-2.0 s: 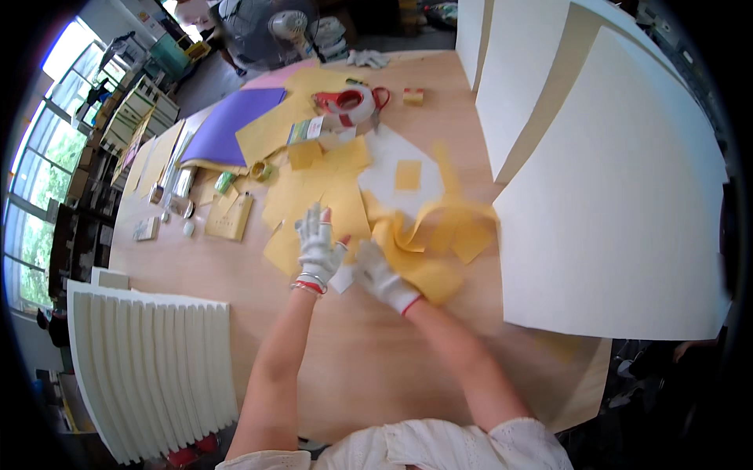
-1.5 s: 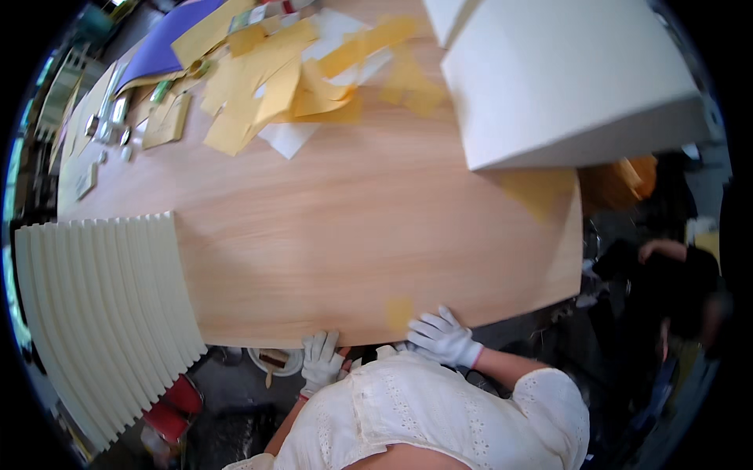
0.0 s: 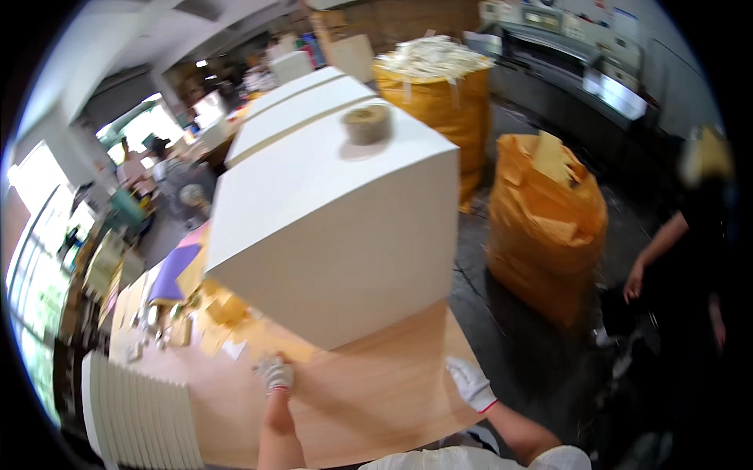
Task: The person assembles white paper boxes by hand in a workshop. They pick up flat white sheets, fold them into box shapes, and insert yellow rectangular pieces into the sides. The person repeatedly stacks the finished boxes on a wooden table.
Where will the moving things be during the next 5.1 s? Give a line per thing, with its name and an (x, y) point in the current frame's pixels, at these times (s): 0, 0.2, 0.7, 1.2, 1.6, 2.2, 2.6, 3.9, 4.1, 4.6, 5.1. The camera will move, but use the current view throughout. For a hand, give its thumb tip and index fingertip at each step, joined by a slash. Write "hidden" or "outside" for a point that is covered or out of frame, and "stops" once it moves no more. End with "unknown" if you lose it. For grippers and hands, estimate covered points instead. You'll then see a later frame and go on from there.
tall stack of white sheets: (341, 229) (341, 229) (341, 229) (317, 250) (316, 252) (292, 272) (282, 296) (393, 279) (378, 298) stops
roll of tan tape: (367, 123) (367, 123) (367, 123) (367, 123) (367, 123) (367, 123) (367, 123) (367, 123) (367, 123) (367, 244) (304, 104)
left hand: (285, 364)/(273, 354) (253, 350)/(247, 345) (270, 347)/(282, 344) (274, 351)/(286, 349) (284, 358)/(296, 356) (281, 358)/(292, 356) (275, 370)/(286, 370) (518, 326)/(484, 300) (514, 332)/(485, 300) (570, 299)/(554, 288) outside
right hand: (450, 371)/(448, 359) (485, 344)/(482, 337) (450, 276)/(442, 274) (388, 232)/(378, 237) (387, 230)/(380, 237) (388, 229)/(383, 239) (395, 245)/(388, 256) (439, 194)/(421, 199) (436, 120)/(414, 115) (442, 222)/(362, 213) (308, 106)/(305, 99)

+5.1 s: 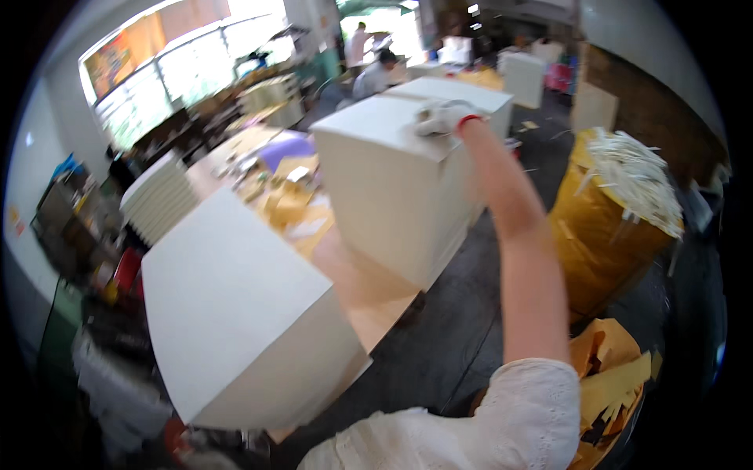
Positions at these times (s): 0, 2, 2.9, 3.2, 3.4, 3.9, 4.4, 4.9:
tall stack of white sheets: (253, 317) (246, 316) (256, 321) (285, 311) (299, 322) (301, 342) (305, 328) (237, 328)
left hand: (173, 441)/(175, 428) (219, 398)/(231, 389) (210, 353)/(223, 349) (215, 320)/(228, 320) (215, 304)/(227, 305) (230, 272)/(241, 276) (239, 220)/(251, 223) (104, 269)/(102, 262)
right hand: (416, 126)/(428, 116) (330, 339)/(340, 322) (350, 378)/(359, 366) (353, 407)/(364, 402) (339, 425)/(352, 422) (308, 445)/(318, 448) (300, 443)/(314, 447) (288, 445)/(301, 437)

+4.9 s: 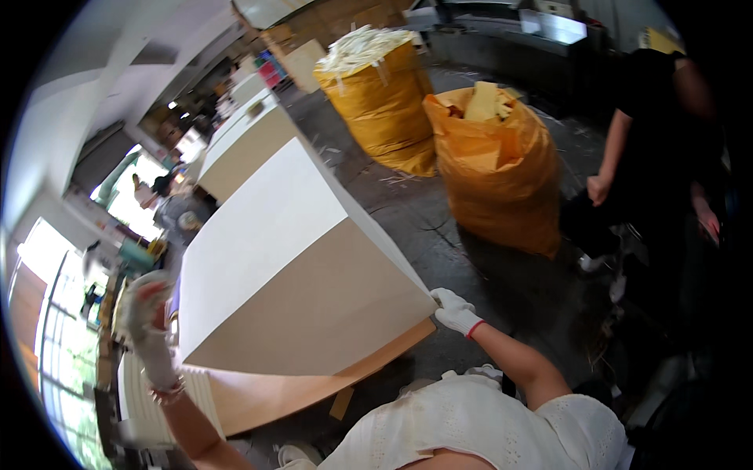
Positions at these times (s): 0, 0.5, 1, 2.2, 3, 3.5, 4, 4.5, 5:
tall stack of white sheets: (300, 276) (333, 253) stops
batch of white sheets: hidden hidden hidden (274, 210) (272, 209) (257, 212) (263, 218) (276, 217) (296, 195)
left hand: (162, 312)/(158, 288) (328, 256)/(319, 214) (321, 258)/(316, 215) (308, 168)/(280, 170) (307, 168)/(281, 170) (289, 167)/(271, 172) (297, 176)/(277, 173) (304, 175)/(279, 172) (319, 173)/(280, 175)
right hand: (441, 310)/(432, 296) (442, 310)/(434, 298) (444, 309)/(436, 298) (445, 318)/(437, 305) (445, 318)/(438, 306) (445, 317)/(439, 304) (446, 318)/(439, 303) (445, 284)/(439, 266) (440, 285)/(428, 271)

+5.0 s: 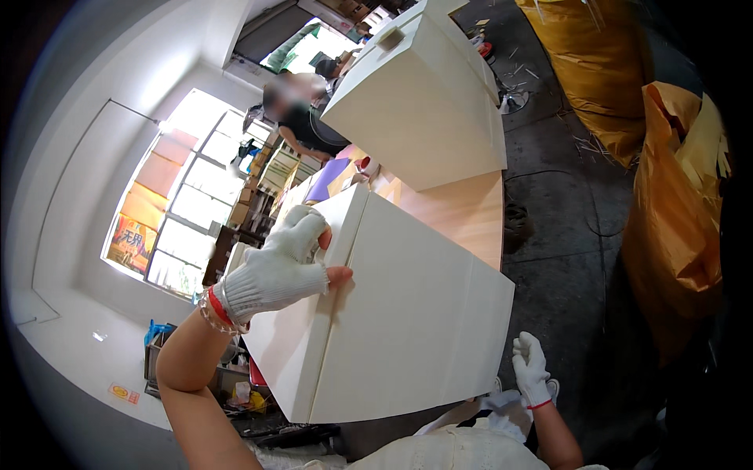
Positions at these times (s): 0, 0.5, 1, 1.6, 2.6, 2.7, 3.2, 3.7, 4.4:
batch of white sheets: (300, 317) (305, 315) (304, 316) (276, 317) (272, 326) (267, 335) (249, 328) (235, 327) (183, 288)
left hand: (357, 276)/(315, 249) (358, 278)/(314, 249) (356, 276)/(312, 248) (303, 269)/(309, 242) (323, 267)/(311, 239) (311, 269)/(307, 241) (280, 408)/(266, 351) (304, 345)/(302, 330) (160, 259)/(158, 251)
right hand: (517, 357)/(521, 335) (519, 356)/(521, 334) (518, 359)/(521, 338) (396, 184)/(387, 176) (363, 184)/(377, 181) (365, 257)/(362, 238) (335, 384)/(310, 348) (325, 396)/(303, 372) (264, 343)/(255, 327)

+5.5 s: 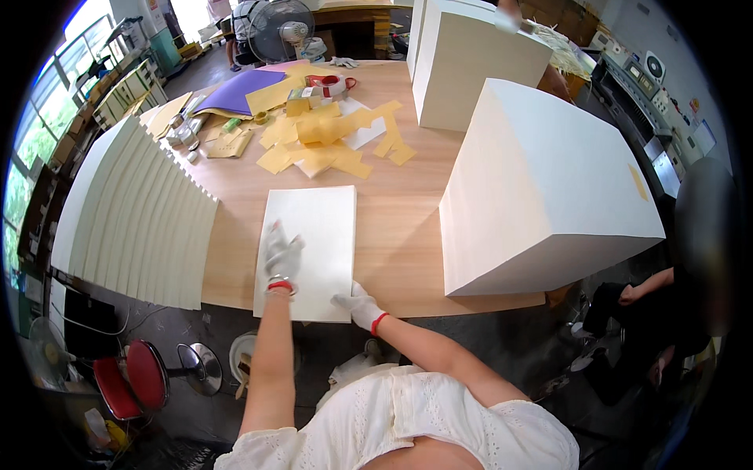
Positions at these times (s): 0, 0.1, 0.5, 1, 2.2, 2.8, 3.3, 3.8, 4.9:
batch of white sheets: (308, 251) (304, 251) (306, 250) (428, 301) stops
batch of white sheets: (576, 164) (576, 164) (576, 164) (576, 164) (576, 164) (583, 155) (590, 159) (593, 140) (613, 112)
left hand: (298, 239)/(274, 220) (265, 254)/(248, 246) (262, 242)/(262, 240) (259, 197)/(257, 184) (620, 132)/(617, 134) (619, 155)/(611, 153) (625, 160)/(619, 157) (636, 134)/(625, 128) (647, 57)/(629, 40)
right hand: (334, 296)/(337, 283) (332, 297)/(342, 288) (336, 293)/(353, 285) (392, 314)/(395, 295) (585, 287)/(583, 269) (585, 288)/(584, 274) (582, 286)/(582, 276) (636, 292)/(638, 282) (624, 203)/(621, 184)

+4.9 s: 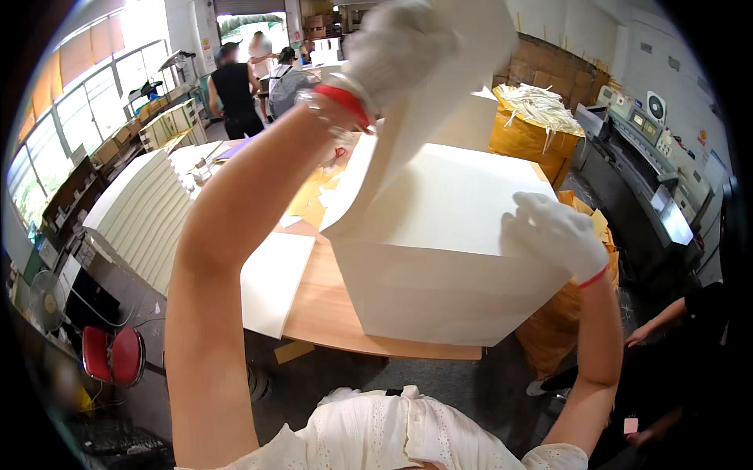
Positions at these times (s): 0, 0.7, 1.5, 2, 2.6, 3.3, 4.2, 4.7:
batch of white sheets: (412, 117) (261, 100) (242, 242) (271, 275) (266, 274) (254, 273) (265, 271) (265, 271)
left hand: (443, 45)/(435, 43) (192, 56)/(200, 50) (289, 227)/(274, 203) (248, 258)/(247, 258) (241, 269)/(238, 264) (224, 318)/(227, 308) (218, 312)/(218, 299) (356, 136)/(362, 121)
right hand: (515, 221)/(520, 204) (328, 251)/(341, 198) (280, 291)/(293, 282) (280, 307)/(300, 306) (283, 314)/(302, 305) (286, 339)/(287, 319) (280, 344)/(283, 327) (411, 346)/(416, 329)

